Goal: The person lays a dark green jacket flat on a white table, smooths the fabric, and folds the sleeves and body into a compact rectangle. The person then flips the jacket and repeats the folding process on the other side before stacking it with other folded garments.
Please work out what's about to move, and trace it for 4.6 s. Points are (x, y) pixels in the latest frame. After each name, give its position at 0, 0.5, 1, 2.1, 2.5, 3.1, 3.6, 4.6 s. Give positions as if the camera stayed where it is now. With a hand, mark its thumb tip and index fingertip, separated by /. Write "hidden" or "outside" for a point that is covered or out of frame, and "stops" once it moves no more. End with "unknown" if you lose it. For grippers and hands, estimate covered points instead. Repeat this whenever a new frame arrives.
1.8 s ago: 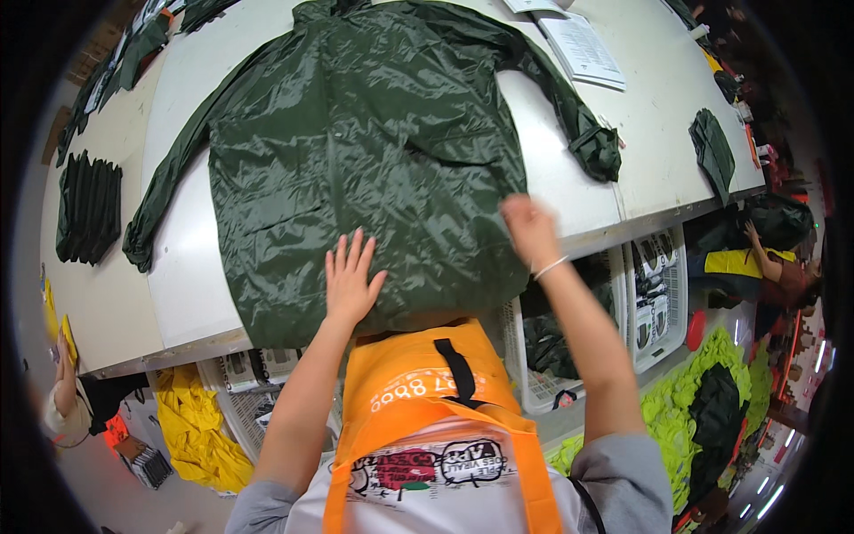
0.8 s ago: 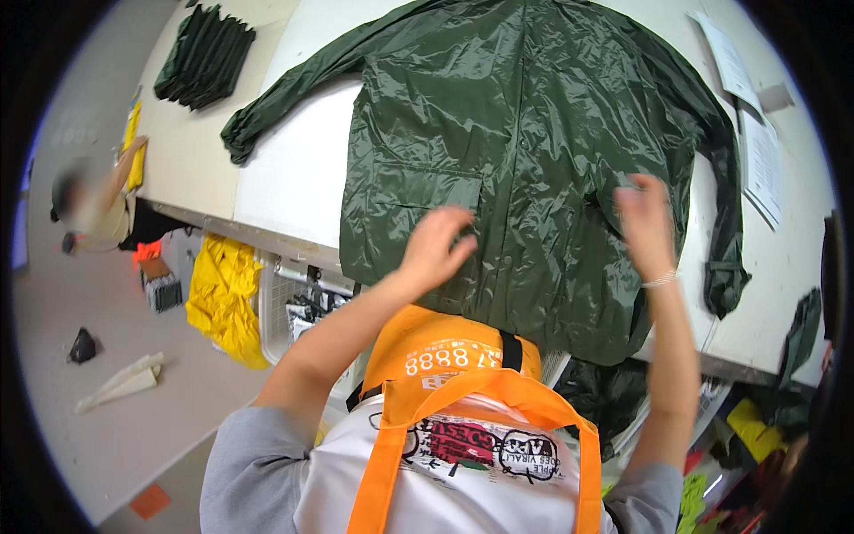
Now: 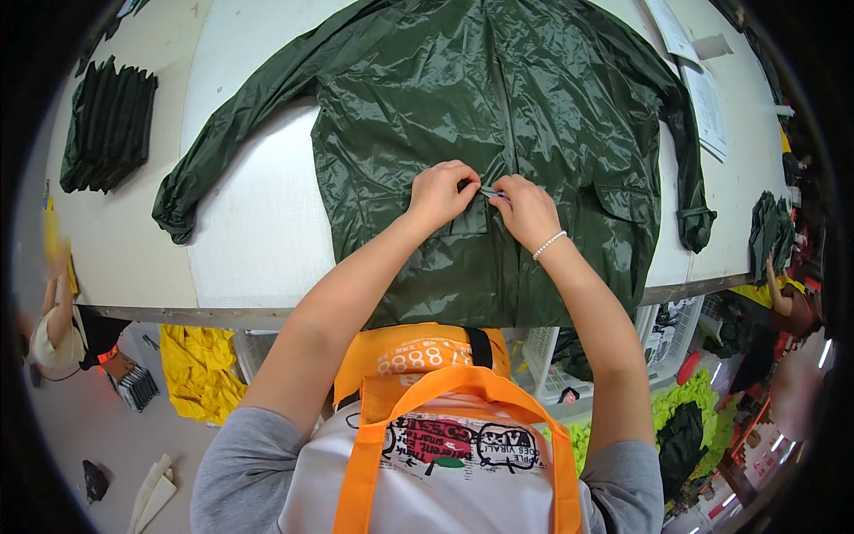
dark green rain jacket: (494, 140) (485, 143) (487, 157) (476, 149) (469, 144) (480, 148) (465, 149) (452, 234)
small thread snips: (492, 194) (478, 221) (485, 178) (378, 202) (414, 197) (447, 147) (457, 207) (457, 251)
left hand: (475, 184)/(472, 182) (411, 269)/(403, 272) (341, 230)/(343, 237) (366, 213)/(365, 217) (337, 286)/(332, 295) (301, 357)/(298, 367) (188, 195)/(183, 209) (359, 261)/(363, 249)
right hand: (494, 199)/(500, 192) (488, 232)/(479, 205) (475, 186)/(477, 183) (379, 209)/(388, 200) (405, 212)/(416, 191) (448, 155)/(459, 153) (459, 216)/(470, 213) (440, 260)/(436, 252)

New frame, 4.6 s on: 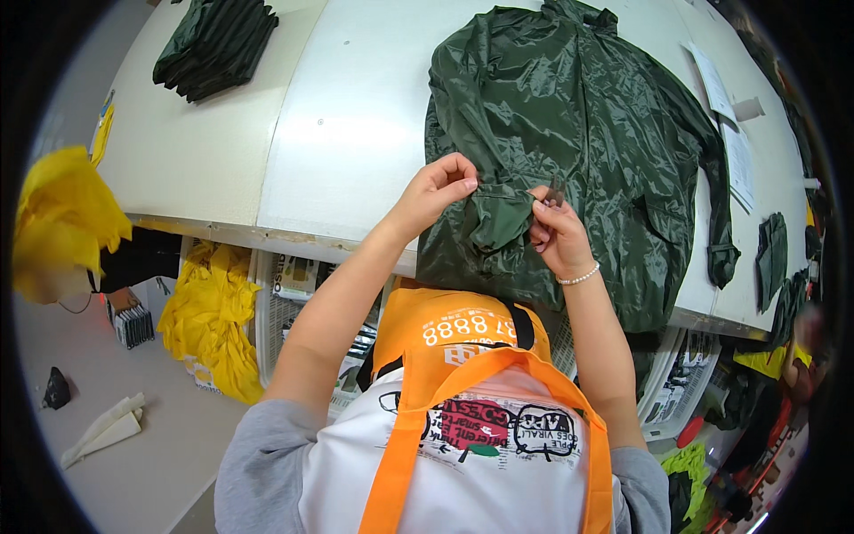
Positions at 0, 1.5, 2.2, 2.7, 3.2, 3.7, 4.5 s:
dark green rain jacket: (567, 160) (572, 156) (576, 155) (572, 153) (569, 153) (570, 159) (551, 166)
small thread snips: (551, 198) (528, 189) (557, 180) (565, 195) (574, 211) (583, 229) (527, 280)
left hand: (472, 184)/(475, 178) (499, 192)/(492, 177) (495, 169)/(490, 145) (448, 152)/(426, 123) (428, 172)/(415, 158) (437, 194)/(432, 174) (415, 228)/(416, 217)
right hand: (536, 202)/(532, 198) (526, 201)/(535, 185) (529, 196)/(533, 173) (494, 169)/(514, 167) (568, 173)/(577, 165) (560, 223)/(570, 199) (492, 277)/(504, 251)

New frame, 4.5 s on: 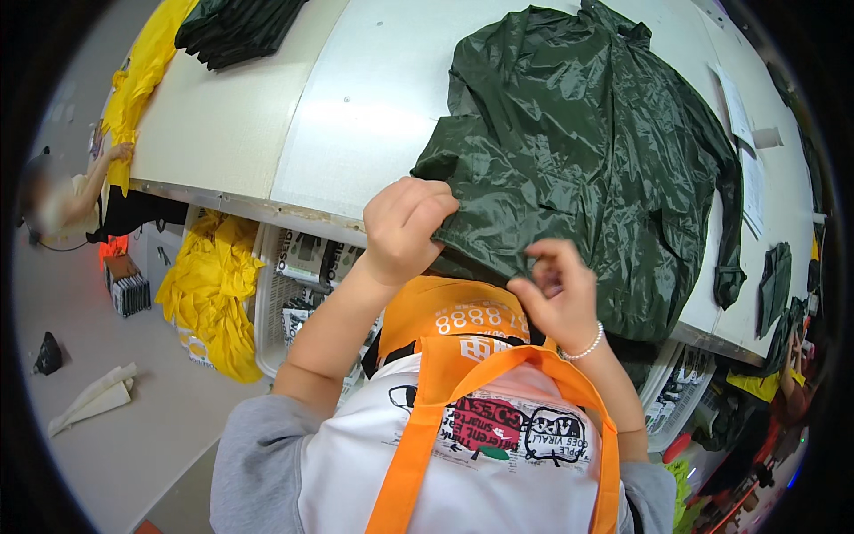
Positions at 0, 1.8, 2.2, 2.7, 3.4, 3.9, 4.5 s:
dark green rain jacket: (587, 167) (607, 189) (609, 194) (632, 182) (631, 189) (651, 190) (641, 188)
small thread snips: (550, 278) (685, 225) (692, 208) (693, 215) (688, 250) (740, 291) (725, 314)
left hand: (444, 214)/(449, 203) (616, 291)/(627, 257) (614, 294)/(623, 258) (680, 259)/(688, 248) (681, 239)/(677, 236) (641, 289)/(633, 288) (716, 274)/(717, 259)
right hand: (515, 272)/(530, 246) (684, 227)/(683, 222) (682, 203)/(687, 218) (687, 213)/(683, 230) (689, 256)/(691, 250) (734, 279)/(747, 281) (721, 304)/(729, 288)

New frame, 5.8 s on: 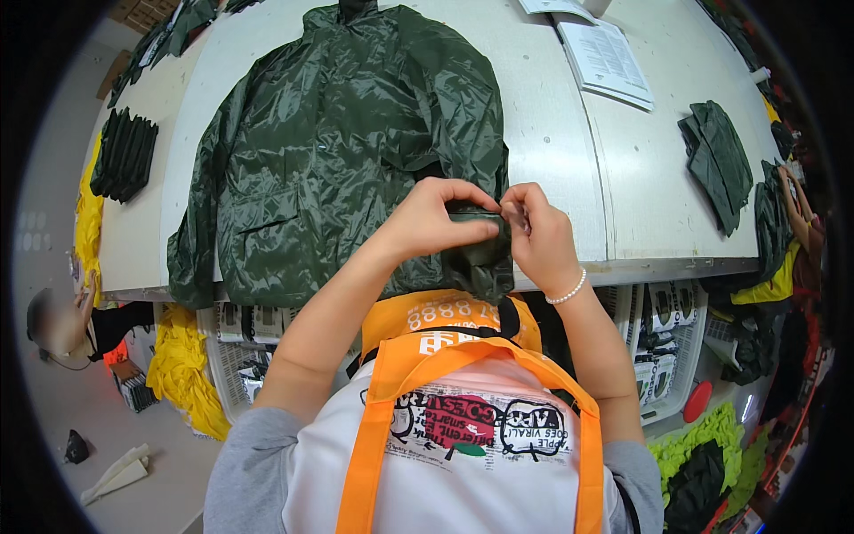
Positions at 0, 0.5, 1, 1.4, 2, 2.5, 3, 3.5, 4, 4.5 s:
small thread snips: (522, 219) (538, 218) (528, 221) (525, 217) hidden hidden (583, 241) (568, 259) (545, 240) (572, 227)
left hand: (486, 219)/(486, 207) (485, 216)/(480, 211) (494, 220)/(492, 212) (491, 221)/(490, 213) (516, 250)/(495, 195) (496, 233)/(485, 233) (446, 177)/(447, 173) (467, 203)/(469, 203) (482, 216)/(482, 213) (506, 285)/(521, 252)
right hand: (510, 215)/(510, 204) (526, 223)/(536, 213) (514, 223)/(524, 215) (511, 221)/(521, 210) (549, 164)/(562, 166) (571, 162)/(573, 146) (559, 226)/(573, 225) (511, 263)/(553, 234) (524, 244)/(537, 224) (529, 227)/(544, 207)

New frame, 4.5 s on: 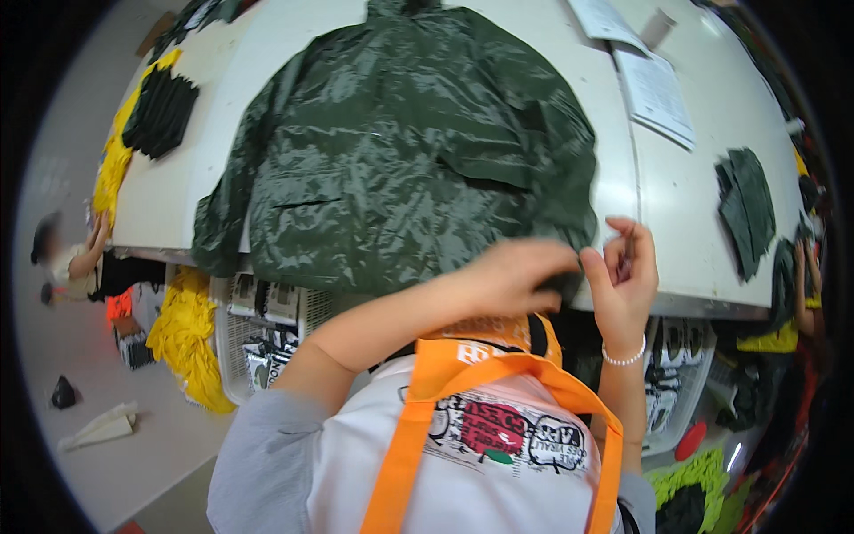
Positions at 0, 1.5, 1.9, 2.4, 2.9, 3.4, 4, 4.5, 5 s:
dark green rain jacket: (394, 154) (396, 155) (394, 147) (380, 140) (366, 141) (361, 140) (338, 136) (342, 137) (384, 106)
small thread snips: (626, 254) (409, 244) (402, 253) (392, 247) (381, 237) (372, 235) (313, 201) (313, 202) hidden
left hand: (551, 300)/(570, 270) (387, 196)/(380, 162) (375, 268)/(372, 245) (366, 251)/(361, 245) (355, 243)/(346, 241) (352, 240)/(344, 238) (329, 203)/(334, 201) (330, 205)/(333, 203) (355, 276)/(351, 273)
right hand: (588, 247)/(604, 230) (421, 254)/(419, 239) (408, 262)/(410, 247) (395, 253)/(402, 242) (381, 244)/(387, 237) (377, 243)/(380, 232) (341, 208)/(344, 191) (341, 207)/(344, 193) (522, 176)/(556, 155)

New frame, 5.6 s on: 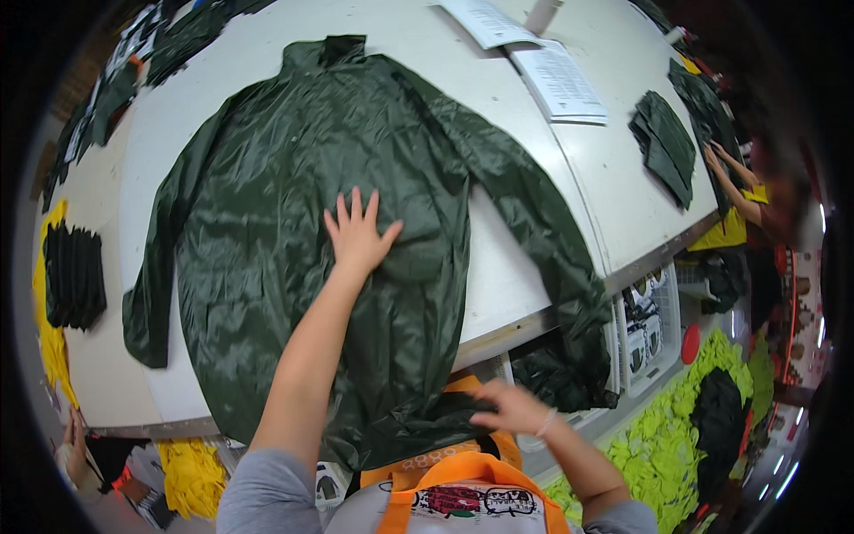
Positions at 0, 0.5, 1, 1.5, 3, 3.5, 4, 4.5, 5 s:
dark green rain jacket: (327, 254) (335, 264) (348, 286) (447, 501) (248, 330) (249, 280) (240, 311) (200, 314) (269, 283)
left hand: (397, 226)/(372, 192) (388, 337)/(366, 314) (442, 244)/(438, 229) outside (241, 383)/(211, 372) (216, 319)/(198, 311) (132, 346)/(111, 344) (142, 354)/(124, 352) (176, 432)/(162, 436)
right hand: (475, 415)/(478, 397) (580, 154)/(581, 145) (478, 269)/(468, 279) (464, 348)/(447, 348) (391, 308)/(392, 266) (304, 136)/(298, 105) (297, 259)/(283, 225) (292, 240)/(289, 210) (584, 270)/(593, 275)

